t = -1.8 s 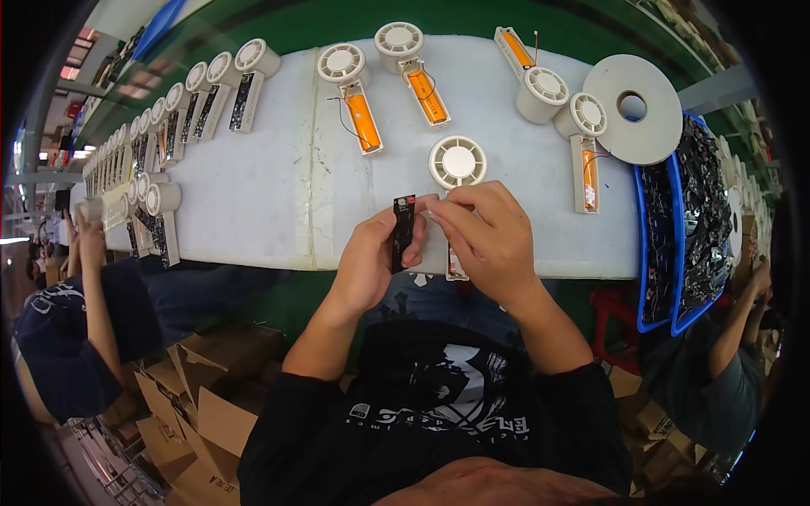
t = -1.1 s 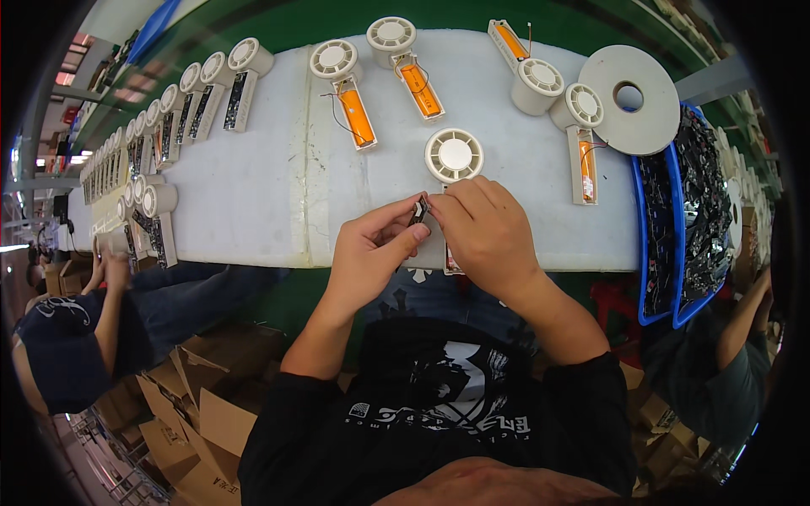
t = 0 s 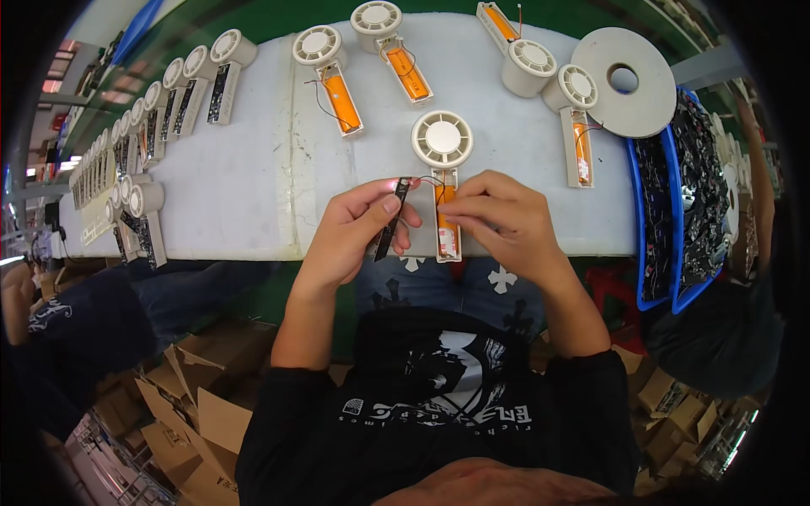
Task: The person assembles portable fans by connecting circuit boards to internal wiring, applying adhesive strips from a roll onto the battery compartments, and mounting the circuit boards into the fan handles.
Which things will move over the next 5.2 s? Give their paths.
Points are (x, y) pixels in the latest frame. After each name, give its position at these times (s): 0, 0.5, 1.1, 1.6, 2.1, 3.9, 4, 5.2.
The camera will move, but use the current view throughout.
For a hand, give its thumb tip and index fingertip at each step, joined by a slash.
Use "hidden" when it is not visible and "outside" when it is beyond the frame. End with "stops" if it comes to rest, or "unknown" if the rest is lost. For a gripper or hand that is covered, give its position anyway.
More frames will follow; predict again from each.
white handheld fan: (444, 171) (444, 171) (444, 171) (444, 171) (444, 171) (449, 172) (449, 173) (423, 174)
black circuit board: (391, 219) (397, 221) (401, 220) (405, 224) (414, 226) (465, 211) (465, 213) (406, 199)
left hand: (394, 197)/(417, 185) (403, 200)/(418, 177) (407, 201)/(420, 176) (413, 208)/(425, 186) (430, 224)/(436, 190) (448, 195)/(427, 109) (449, 197)/(427, 109) (406, 234)/(401, 209)
right hand: (452, 221)/(441, 198) (430, 193)/(422, 179) (431, 191)/(430, 182) (436, 193)/(434, 180) (445, 206)/(436, 183) (459, 232)/(472, 189) (457, 232)/(469, 188) (473, 230)/(461, 201)

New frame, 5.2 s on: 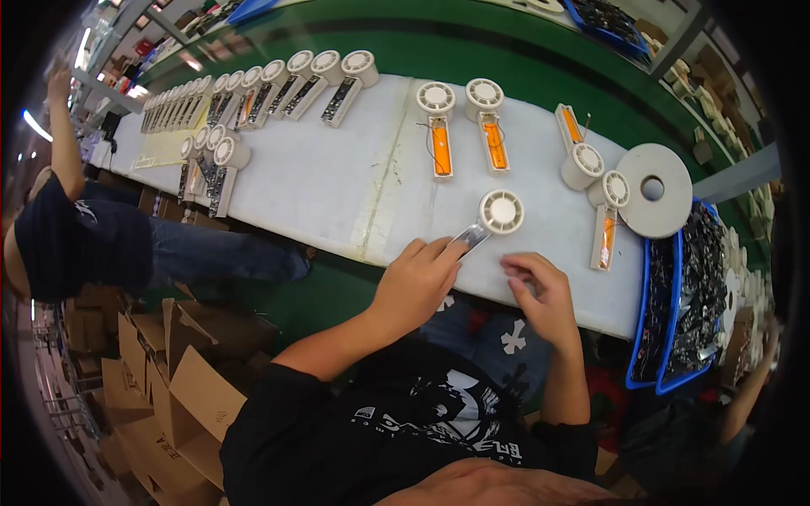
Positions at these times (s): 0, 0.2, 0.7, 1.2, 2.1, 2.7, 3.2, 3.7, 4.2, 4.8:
white handheld fan: (486, 225) (406, 226) (253, 156) stops
black circuit board: (466, 242) (390, 244) (247, 176) stops
white handheld fan: (607, 214) (607, 214) (607, 214) (607, 214) (607, 214) (607, 214) (561, 227) (513, 235) stops
black circuit board: hidden hidden hidden hidden hidden (716, 303) (606, 308) (518, 308) (469, 264) (470, 265)
left hand: (455, 269)/(460, 248) (387, 269)/(387, 255) (255, 187)/(247, 179) (380, 172)/(367, 142) (440, 180)/(448, 162) (533, 241)/(563, 238) (534, 277)/(554, 286) (477, 295)/(502, 288) (476, 254)/(499, 251) (476, 254)/(492, 242)

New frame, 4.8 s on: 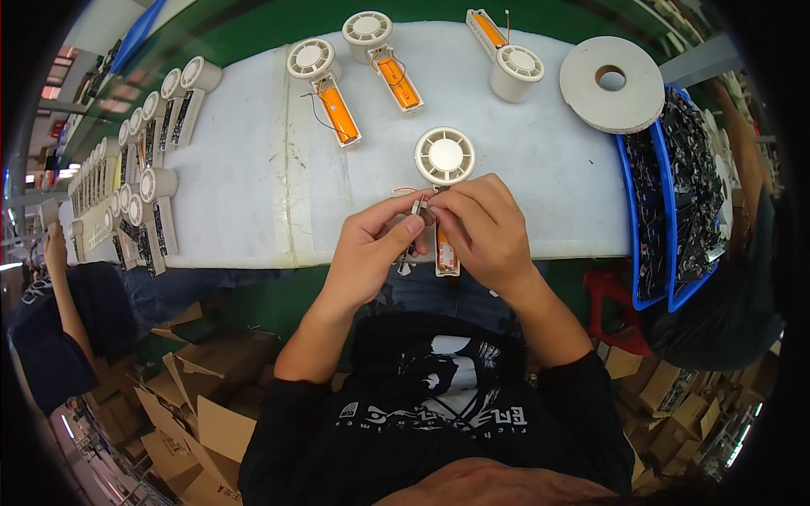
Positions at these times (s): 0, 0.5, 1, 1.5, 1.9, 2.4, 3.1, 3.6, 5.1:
black circuit board: (413, 231) (411, 232) (413, 247) (399, 246) (400, 243) (405, 232) (410, 248) (470, 262) (481, 250)
left hand: (414, 217)/(430, 194) (415, 218)/(433, 198) (426, 238)/(442, 220) (413, 225)/(429, 215) (409, 213)/(432, 202) (411, 211)/(428, 193) (426, 237)/(439, 220) (452, 286)/(466, 230) (451, 191)/(473, 143)
right hand: (441, 208)/(441, 198) (440, 206)/(440, 196) (450, 220)/(434, 209) (433, 201)/(423, 191) (438, 214)/(425, 200) (433, 206)/(432, 198) (441, 227)/(432, 210) (469, 276)/(465, 232) (474, 265)/(489, 214)

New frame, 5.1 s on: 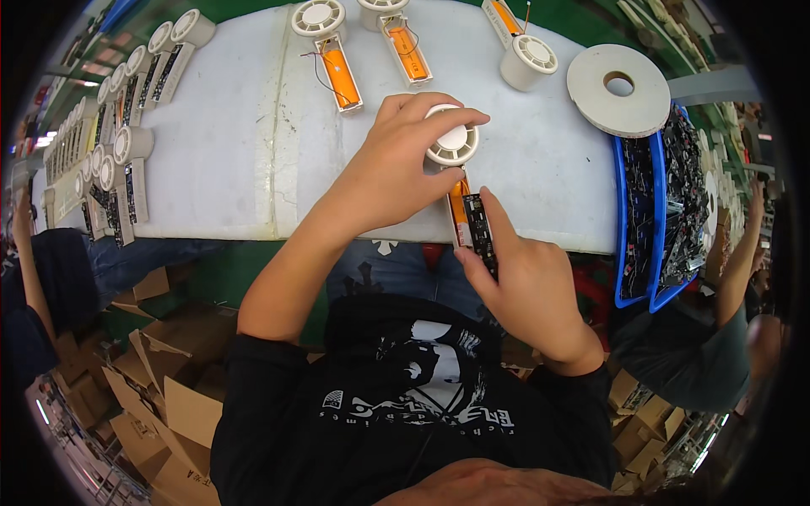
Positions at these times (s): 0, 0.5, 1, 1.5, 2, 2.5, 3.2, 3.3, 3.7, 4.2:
white handheld fan: (456, 168) (453, 169) (457, 167) (454, 167) (453, 165) (435, 152) (163, 143) (163, 141) (154, 150) (154, 150)
black circuit board: (481, 234) (475, 215) (478, 209) (463, 209) (455, 209) (422, 180) (164, 166) (163, 164) (149, 177) (149, 177)
white handheld fan: (394, 24) (394, 24) (394, 24) (394, 24) (394, 24) (394, 24) (394, 24) (394, 24) (394, 24) (409, 46)
left hand: (451, 171)/(481, 124) (454, 185)/(458, 104) (453, 187)/(441, 99) (452, 192)/(438, 96) (445, 183)/(444, 91) (423, 226)/(424, 192) (175, 184)/(167, 174) (173, 180)/(164, 171) (153, 201)/(134, 186) unknown
right hand: (469, 249)/(488, 198) (464, 227)/(483, 187) (467, 222)/(481, 180) (453, 248)/(468, 181) (464, 261)/(458, 190) (481, 197)/(464, 177) (509, 175)/(496, 170) (507, 181)/(495, 175) (478, 167)/(472, 158) (404, 95)/(424, 93)

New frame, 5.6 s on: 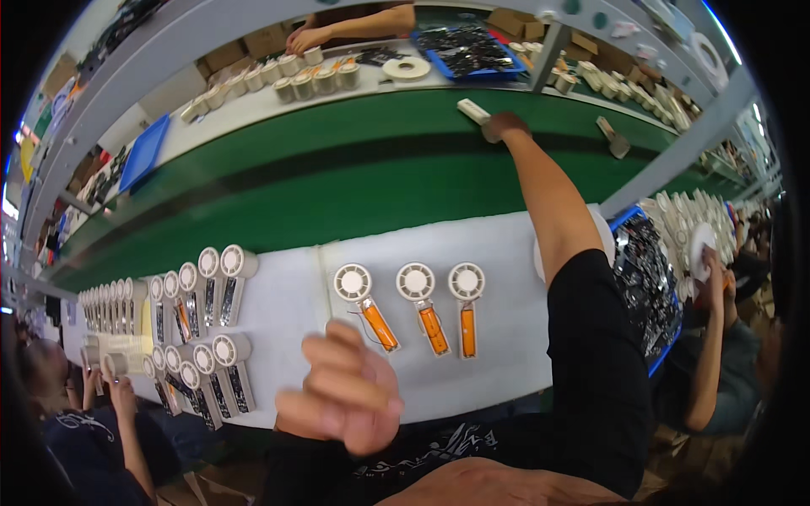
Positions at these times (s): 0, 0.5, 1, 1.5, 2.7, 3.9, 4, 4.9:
white handheld fan: (364, 302) (364, 302) (364, 302) (364, 302) (364, 302) (388, 345) (388, 345) (379, 340)
white handheld fan: (423, 304) (423, 304) (423, 304) (423, 304) (423, 304) (426, 327) stops
white handheld fan: (467, 304) (467, 304) (467, 304) (467, 304) (467, 304) (460, 320) stops
white handheld fan: (489, 121) (456, 132) (510, 274) (500, 276) (500, 276) (491, 300) (491, 301) (498, 320)
white handheld fan: (614, 139) (614, 139) (614, 139) (592, 132) (525, 250) (519, 289) (519, 290) (529, 301)
white adhesive tape roll: (597, 235) (597, 235) (597, 235) (597, 235) (597, 235) (597, 235) (597, 235) (599, 295)
left hand: (372, 431)/(331, 429) (327, 222)/(327, 204) (344, 229)/(340, 221) (356, 246)/(359, 257) (366, 247)/(369, 257) (428, 317)/(417, 272) (428, 319)/(417, 274) (453, 297)/(446, 249)
right hand: (489, 130)/(496, 127) (478, 145)/(472, 125) (526, 259)/(510, 261) (580, 132)/(579, 123) (549, 238)/(515, 229) (489, 295)/(488, 253) (489, 296)/(489, 255) (577, 278)/(590, 255)

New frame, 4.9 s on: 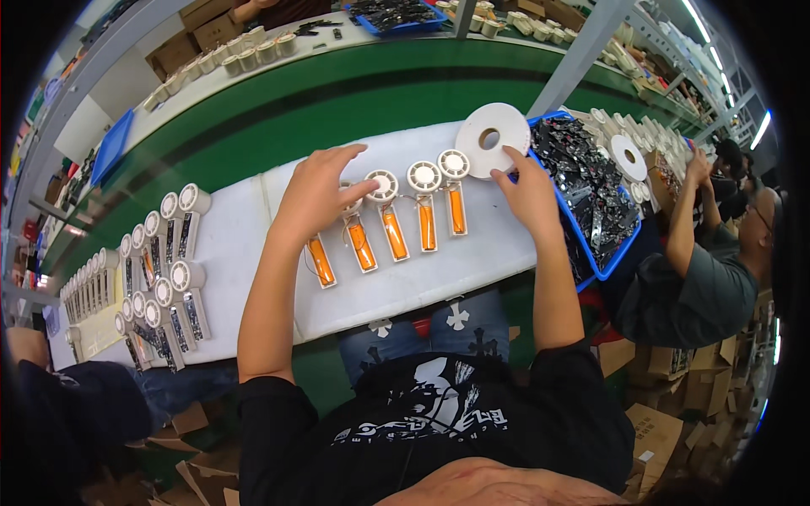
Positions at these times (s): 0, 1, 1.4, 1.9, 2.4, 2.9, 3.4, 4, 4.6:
white adhesive tape roll: (492, 140) (297, 118) (280, 118) (297, 133) (203, 161) (243, 184) (257, 186) (271, 183) (279, 186)
small adhesive strip: hidden hidden hidden hidden (305, 238) (310, 289) (315, 285) (314, 278) (311, 275)
left hand: (371, 191)/(359, 151) (340, 160)/(312, 108) (322, 147)/(287, 100) (323, 158)/(301, 114) (219, 184)/(204, 162) (245, 191)/(222, 165) (263, 194)/(233, 160) (301, 203)/(270, 161) (310, 206)/(285, 164)
right hand: (502, 172)/(511, 150) (351, 100)/(348, 73) (332, 141)/(319, 114) (330, 162)/(323, 114) (328, 236)/(304, 204) (331, 290)/(314, 271) (334, 278)/(318, 267) (337, 278)/(326, 267) (318, 211)/(304, 180)

